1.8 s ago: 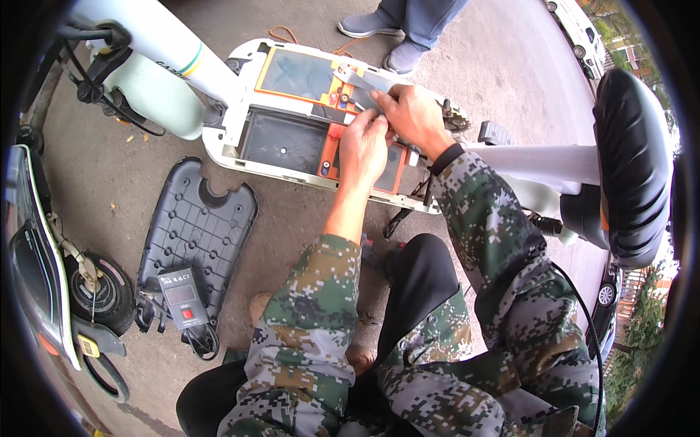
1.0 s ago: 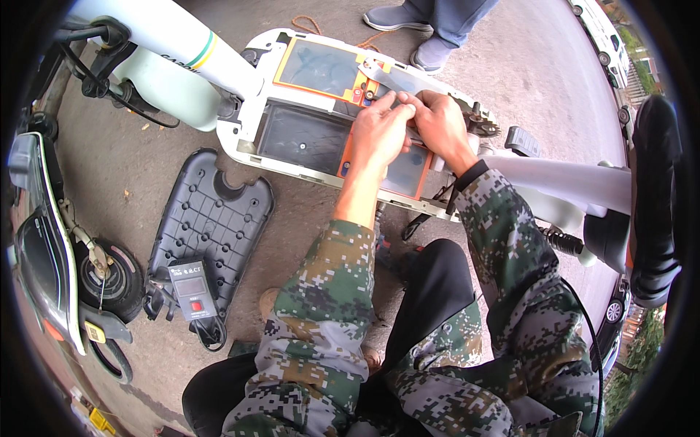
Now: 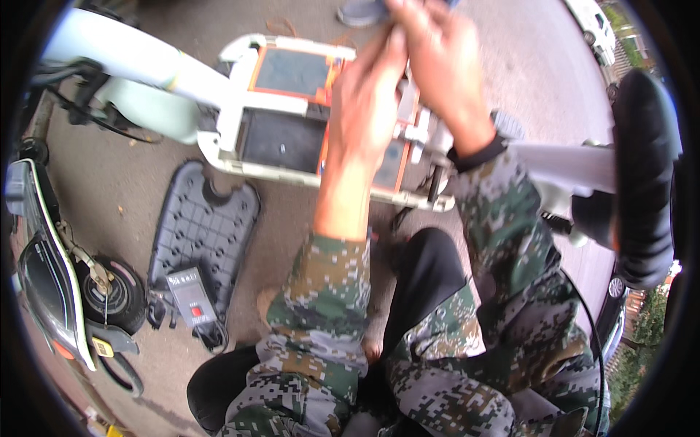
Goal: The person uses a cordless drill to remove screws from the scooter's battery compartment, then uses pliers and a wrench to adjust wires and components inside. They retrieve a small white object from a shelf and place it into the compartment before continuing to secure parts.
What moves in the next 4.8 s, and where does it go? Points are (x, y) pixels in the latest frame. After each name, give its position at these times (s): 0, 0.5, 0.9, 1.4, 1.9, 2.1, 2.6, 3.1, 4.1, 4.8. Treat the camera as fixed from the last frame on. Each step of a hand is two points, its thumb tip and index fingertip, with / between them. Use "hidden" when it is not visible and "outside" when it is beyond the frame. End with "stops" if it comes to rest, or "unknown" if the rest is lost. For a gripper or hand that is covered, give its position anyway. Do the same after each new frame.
flat silver wrench: (363, 82) (363, 88) (356, 71) (361, 78) (352, 71) (350, 64) (357, 65) (356, 70) (347, 79) (358, 79)
left hand: (404, 52)/(412, 45) (352, 121)/(352, 113) (351, 117)/(350, 108) (344, 111)/(346, 106) (345, 111)/(347, 107) (346, 114)/(348, 109) (349, 123)/(349, 119) (346, 129)/(347, 124) (297, 112)/(294, 94) (288, 97)/(286, 36)
right hand: (406, 17)/(411, 49) (380, 111)/(379, 95) (368, 92)/(367, 82) (380, 99)/(377, 83) (359, 82)/(356, 64) (356, 75)/(354, 59) (356, 68)/(357, 63) (358, 76)/(356, 68) (357, 94)/(355, 83) (370, 102)/(371, 90)

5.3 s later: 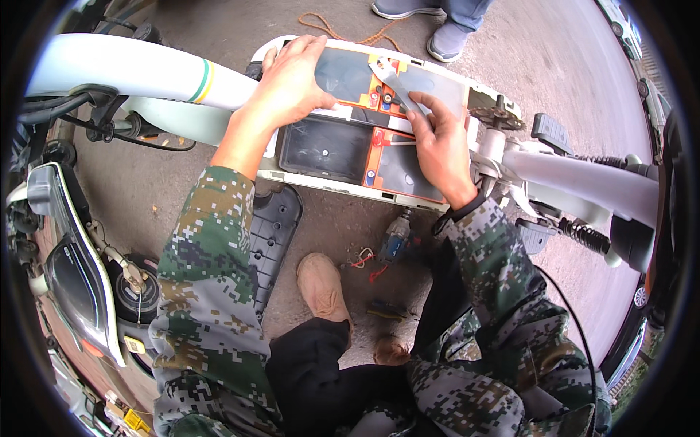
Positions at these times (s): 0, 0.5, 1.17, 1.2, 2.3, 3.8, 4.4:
flat silver wrench: (398, 87) (402, 90) (390, 73) (389, 73) (398, 76) (393, 74) (397, 164)
left hand: (329, 101)/(319, 37) (330, 95)/(315, 36) (313, 25)/(297, 18) (315, 26)/(299, 19) (316, 92)/(317, 69) (350, 106)/(349, 49) (341, 142)/(346, 131)
right hand: (411, 113)/(413, 99) (413, 112)/(418, 107) (389, 74)/(403, 85) (389, 75)/(403, 84) (395, 80)/(412, 84) (391, 78)/(409, 81) (401, 163)/(388, 155)

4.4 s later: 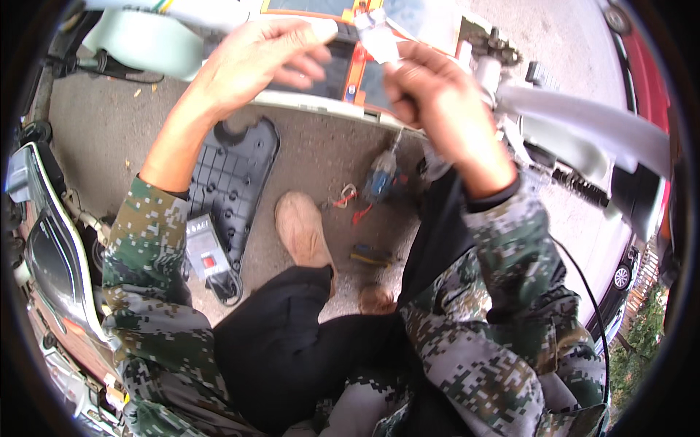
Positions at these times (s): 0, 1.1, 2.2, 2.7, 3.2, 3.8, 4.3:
flat silver wrench: (383, 46) (317, 171) (315, 181) stops
blue cordless drill: (382, 176) (387, 175) (485, 74) (479, 52) (466, 23) (455, 18) (470, 29)
left hand: (321, 44)/(327, 42) (312, 155)/(305, 142) (358, 48)/(359, 47) (360, 49)/(361, 46) (365, 53)/(366, 50) stops
right hand: (387, 66)/(374, 63) (396, 195)/(404, 178) (460, 108)/(460, 85) (461, 94)/(469, 64) (472, 76)/(435, 36) (469, 71)/(459, 46) (471, 83)/(464, 51)

